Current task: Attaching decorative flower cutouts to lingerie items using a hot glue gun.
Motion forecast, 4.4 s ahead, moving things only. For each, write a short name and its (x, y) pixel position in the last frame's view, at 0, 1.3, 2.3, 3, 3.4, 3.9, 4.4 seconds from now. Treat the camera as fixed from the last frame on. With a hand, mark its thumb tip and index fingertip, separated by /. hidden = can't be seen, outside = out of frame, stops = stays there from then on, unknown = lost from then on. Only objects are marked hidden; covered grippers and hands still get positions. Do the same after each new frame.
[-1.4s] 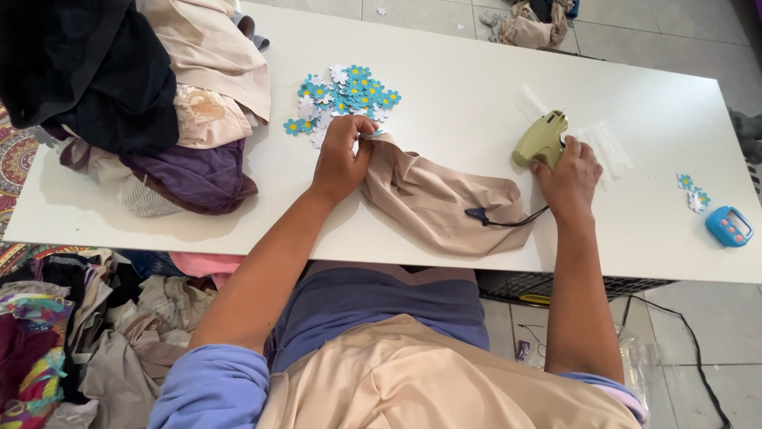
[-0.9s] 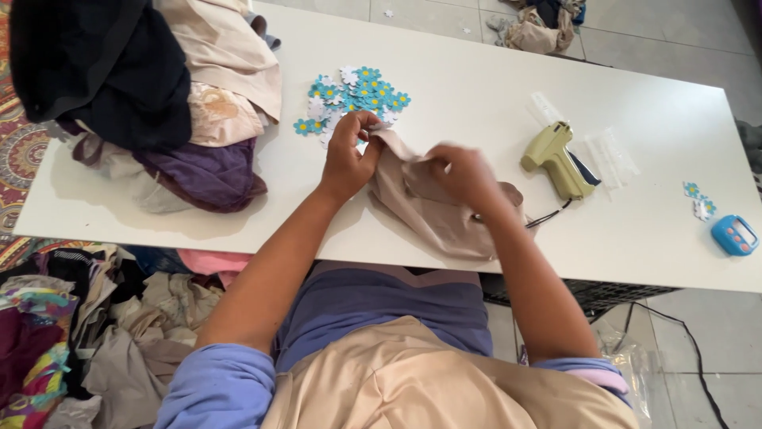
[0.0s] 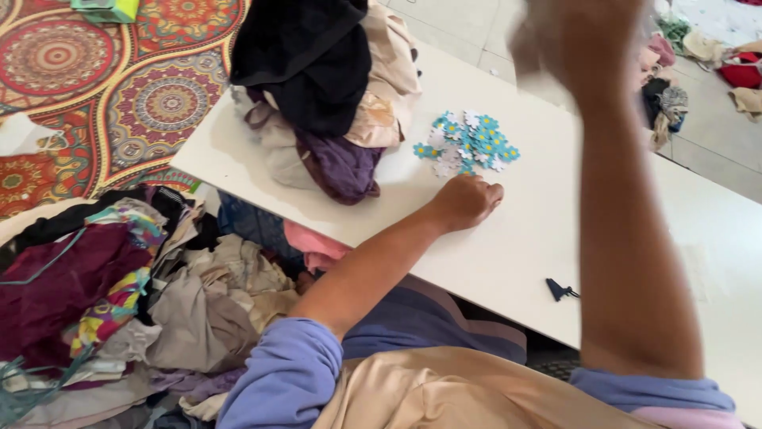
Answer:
beige underwear with wide band: (542, 48) (313, 90) stops
pale yellow underwear: hidden (269, 313) (269, 313) (263, 281) (345, 302) (575, 284) (590, 258)
left hand: (496, 201)/(491, 198) (456, 136)/(463, 132) (257, 268)/(241, 265) (284, 305)/(283, 296) (327, 300)/(337, 292) (515, 219)/(515, 217) (496, 212)/(518, 211)
right hand: outside/(586, 14) (470, 195)/(472, 194) (474, 206)/(475, 198) (474, 202)/(477, 191) (480, 209)/(479, 193) (558, 268)/(565, 246) (631, 262)/(646, 247)

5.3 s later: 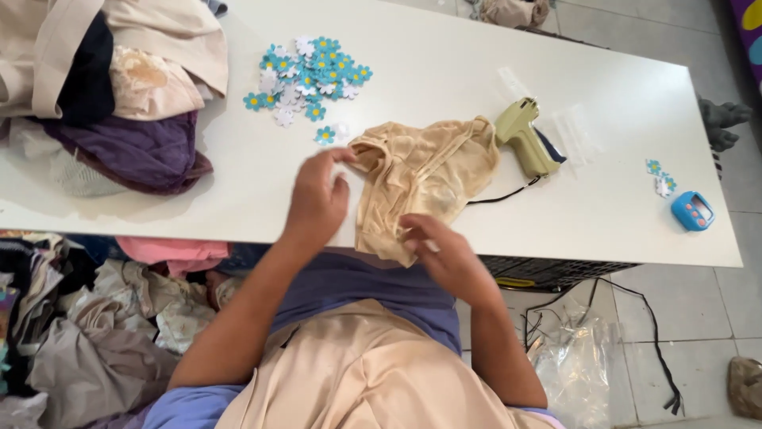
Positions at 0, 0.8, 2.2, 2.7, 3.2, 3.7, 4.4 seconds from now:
olive green tagging gun: (526, 136) (526, 136) (526, 136) (526, 136) (526, 136) (516, 122) (702, 166)
pale yellow underwear: (419, 181) (413, 172) (419, 180) (431, 183) (426, 181) (436, 181) (413, 182)
left hand: (340, 175)/(351, 160) (366, 203)/(366, 197) (327, 180)/(330, 184) (370, 191)/(370, 219) (368, 188)/(378, 190) (369, 186)/(374, 187) (367, 183)/(369, 187)
right hand: (407, 245)/(398, 218) (460, 168)/(461, 161) (513, 188)/(519, 168) (390, 210)/(397, 173) (399, 181)/(410, 188) (512, 138)/(539, 122) (743, 189)/(706, 140)

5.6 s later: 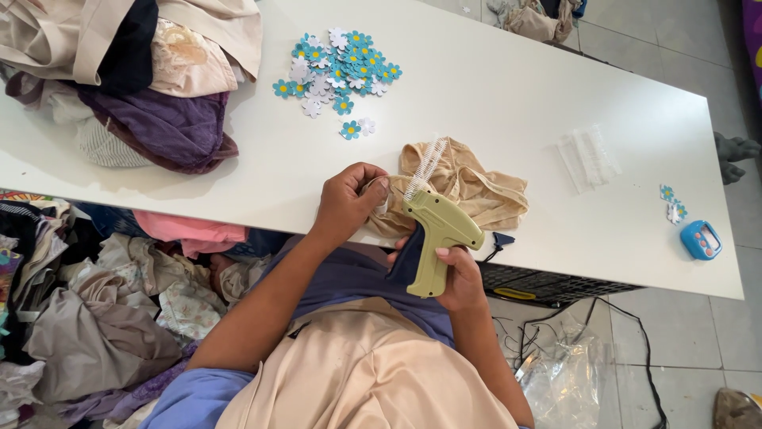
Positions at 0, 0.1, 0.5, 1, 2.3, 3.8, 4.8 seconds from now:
olive green tagging gun: (436, 236) (435, 236) (434, 234) (430, 233) (478, 197) (459, 198) (459, 198)
pale yellow underwear: (464, 188) (464, 188) (464, 187) (466, 185) (457, 176) (487, 180) (488, 179)
white flower cutout: (367, 125) (367, 125) (367, 125) (367, 125) (367, 125) (429, 136) (428, 137)
left hand: (383, 184)/(386, 182) (383, 184)/(386, 182) (388, 186)/(388, 183) (398, 191)/(402, 189) (398, 192)/(400, 186) (426, 138)/(433, 122) (426, 140)/(426, 129)
right hand: (438, 256)/(408, 228) (437, 256)/(408, 227) (440, 253)/(408, 225) (441, 230)/(403, 218) (443, 194)/(482, 168) (432, 201)/(463, 172) (432, 199)/(462, 172)

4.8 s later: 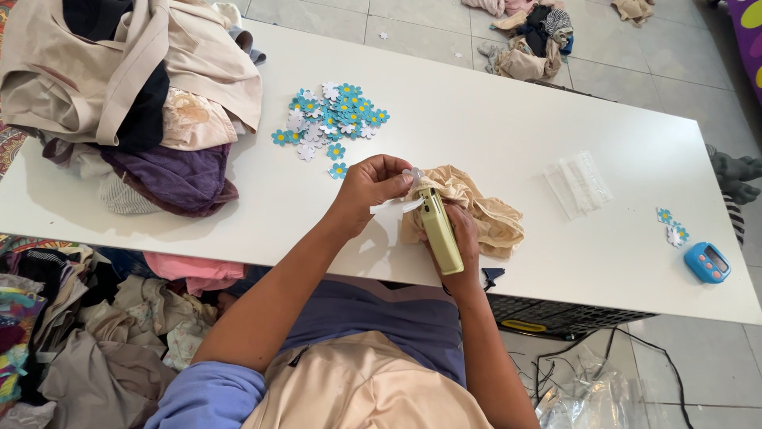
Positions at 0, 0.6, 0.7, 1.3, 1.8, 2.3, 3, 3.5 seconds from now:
olive green tagging gun: (439, 231) (439, 232) (439, 232) (445, 232) (447, 230) (439, 238) (434, 243) (482, 266)
pale yellow underwear: (472, 212) (471, 212) (471, 212) (474, 213) (478, 213) (473, 212) (471, 213) (436, 209)
left hand: (410, 179)/(410, 169) (408, 179)/(408, 172) (408, 179)/(409, 172) (414, 188)/(413, 181) (415, 198)/(416, 177) (407, 205)/(409, 190) (400, 203)/(403, 200) (373, 191)/(382, 182)
right hand: (422, 234)/(447, 207) (421, 234)/(446, 207) (421, 236)/(444, 208) (422, 234)/(444, 206) (430, 240)/(432, 217) (420, 238)/(408, 226) (418, 239)/(406, 240) (460, 266)/(443, 254)

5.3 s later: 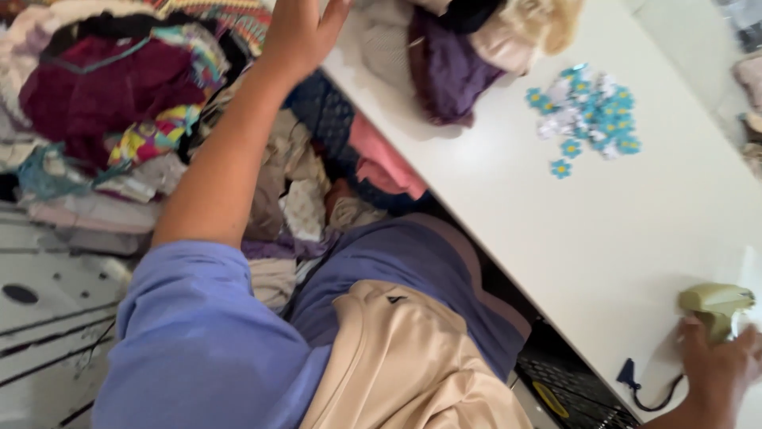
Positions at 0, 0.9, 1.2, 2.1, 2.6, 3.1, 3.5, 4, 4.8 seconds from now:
white floral print underwear: (305, 210) (308, 207) (373, 209) (517, 262) (641, 319) (623, 278) (608, 271) (649, 310) (643, 291)
right hand: (695, 319)/(749, 328) (492, 211)/(496, 201) (440, 237)/(452, 221) (591, 275)/(599, 271) outside (583, 248)/(621, 216) (606, 315)/(628, 310) (590, 281)/(622, 263) outside/(729, 404)

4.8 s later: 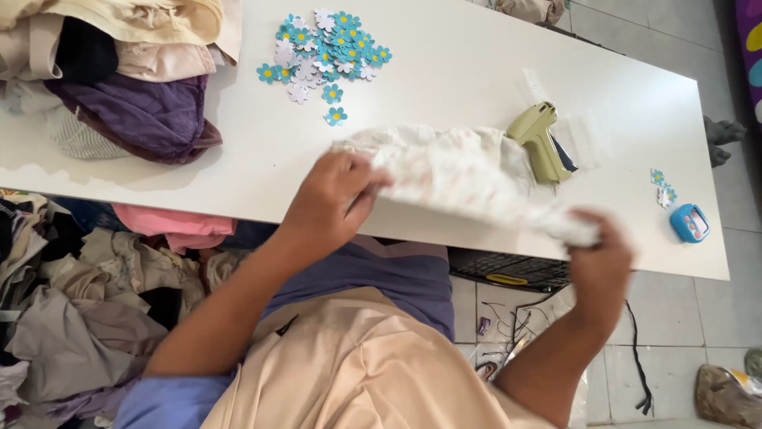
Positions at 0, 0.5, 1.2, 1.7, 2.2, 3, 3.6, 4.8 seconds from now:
olive green tagging gun: (538, 141) (538, 141) (538, 141) (536, 129) (533, 187) (430, 216) (430, 215) (481, 228)
white floral print underwear: (458, 179) (439, 200) (458, 205) (457, 205) (433, 201) (470, 192) (478, 198) (430, 190)
left hand: (375, 186)/(390, 181) (374, 221)/(386, 215) (393, 164)/(392, 175) (383, 168)/(386, 166) (383, 165)/(384, 166) (382, 170)/(383, 163) (389, 181)/(379, 163) (376, 169)/(389, 154)
right hand: (578, 255)/(575, 212) (443, 271)/(468, 226) (429, 184)/(436, 171) (519, 155)/(558, 135) (535, 204)/(522, 163) (426, 231)/(406, 200) (428, 230)/(404, 194) (474, 234)/(441, 215)

